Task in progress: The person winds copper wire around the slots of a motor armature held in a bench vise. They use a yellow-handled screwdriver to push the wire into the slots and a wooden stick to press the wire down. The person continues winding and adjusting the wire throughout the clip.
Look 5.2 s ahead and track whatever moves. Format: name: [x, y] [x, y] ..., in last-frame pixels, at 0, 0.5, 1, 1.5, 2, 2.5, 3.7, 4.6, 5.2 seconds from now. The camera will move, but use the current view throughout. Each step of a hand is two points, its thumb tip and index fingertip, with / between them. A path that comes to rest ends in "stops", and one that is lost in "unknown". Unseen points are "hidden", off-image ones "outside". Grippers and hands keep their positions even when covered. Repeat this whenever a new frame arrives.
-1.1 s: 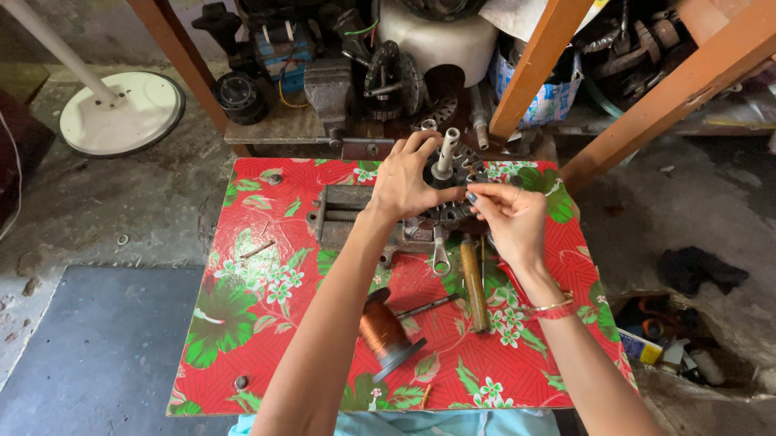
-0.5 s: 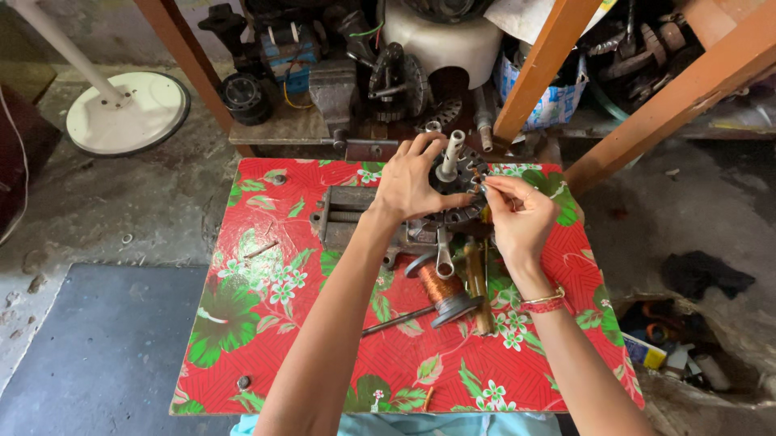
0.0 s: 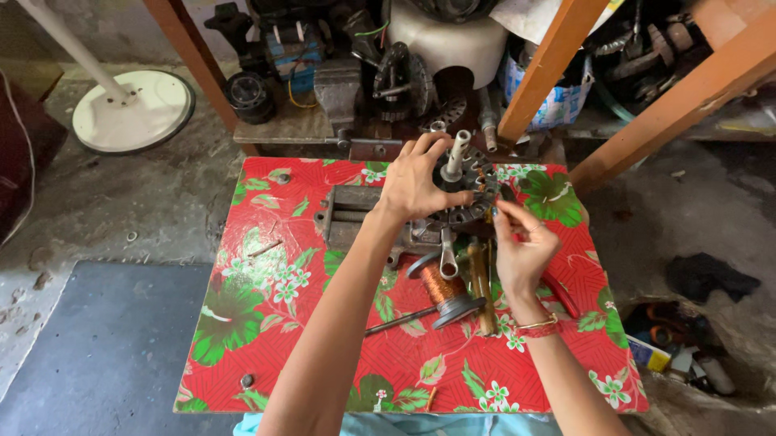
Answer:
spool of copper wire: [443, 288] [443, 288] [443, 288] [443, 288] [443, 288] [443, 288] [443, 288] [431, 292] [419, 297]
right hand: [497, 216]/[501, 203] [473, 230]/[473, 222] [481, 238]/[470, 230] [500, 221]/[473, 214] [523, 202]/[477, 194] [527, 199]/[485, 188] [483, 221]/[475, 219] [496, 205]/[479, 197] [504, 213]/[499, 207]

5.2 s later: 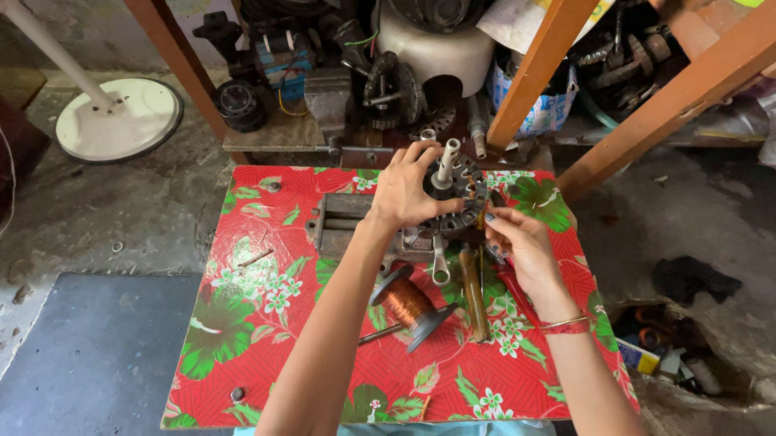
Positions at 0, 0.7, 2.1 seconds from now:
spool of copper wire: [410, 304] [424, 289] [400, 306]
right hand: [493, 220]/[488, 213] [466, 237]/[465, 230] [506, 191]/[479, 196]

